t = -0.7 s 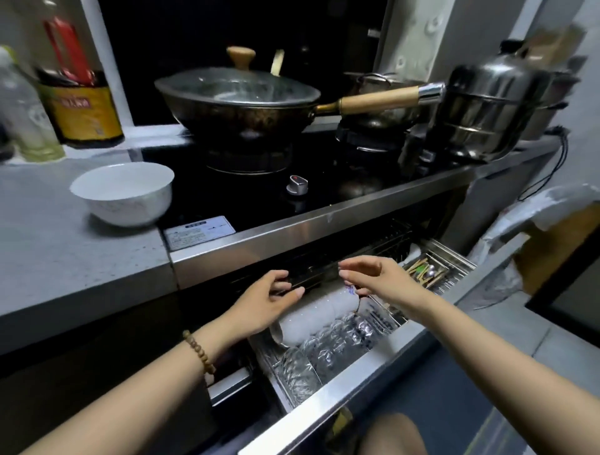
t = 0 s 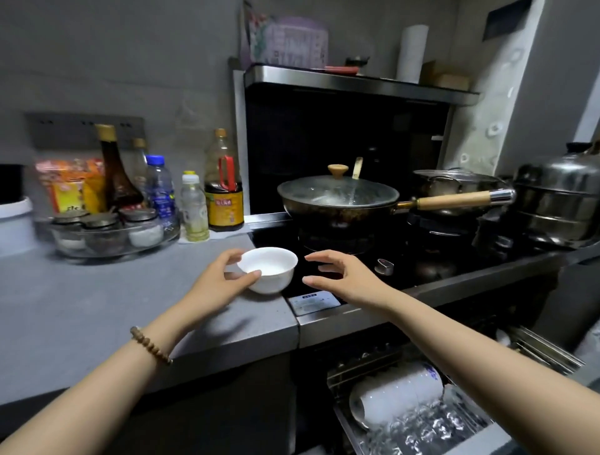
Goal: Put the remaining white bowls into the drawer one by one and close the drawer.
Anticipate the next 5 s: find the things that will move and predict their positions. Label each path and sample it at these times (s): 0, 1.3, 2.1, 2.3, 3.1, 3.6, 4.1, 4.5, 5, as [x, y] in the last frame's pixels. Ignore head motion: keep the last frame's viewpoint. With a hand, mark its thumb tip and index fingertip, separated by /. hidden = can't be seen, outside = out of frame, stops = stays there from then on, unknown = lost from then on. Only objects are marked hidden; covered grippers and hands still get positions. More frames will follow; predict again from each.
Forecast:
white ceramic bowl: [268, 269] [344, 294] [389, 403] [374, 400] [362, 392] [359, 400] [360, 405] [360, 404] [378, 390]
left hand: [258, 269]/[247, 248] [336, 282]/[329, 284] [388, 388]/[384, 395] [369, 385]/[361, 392] [370, 405]/[346, 378] [370, 419]/[346, 385] [368, 422]/[347, 389] [370, 420]/[348, 391] [384, 403]/[374, 378]
right hand: [304, 278]/[303, 256] [363, 282]/[350, 279] [404, 396]/[399, 395] [387, 391]/[382, 391] [368, 385]/[366, 384] [361, 390]/[361, 391] [362, 399]/[365, 399] [365, 401]/[372, 401] [426, 394]/[428, 377]

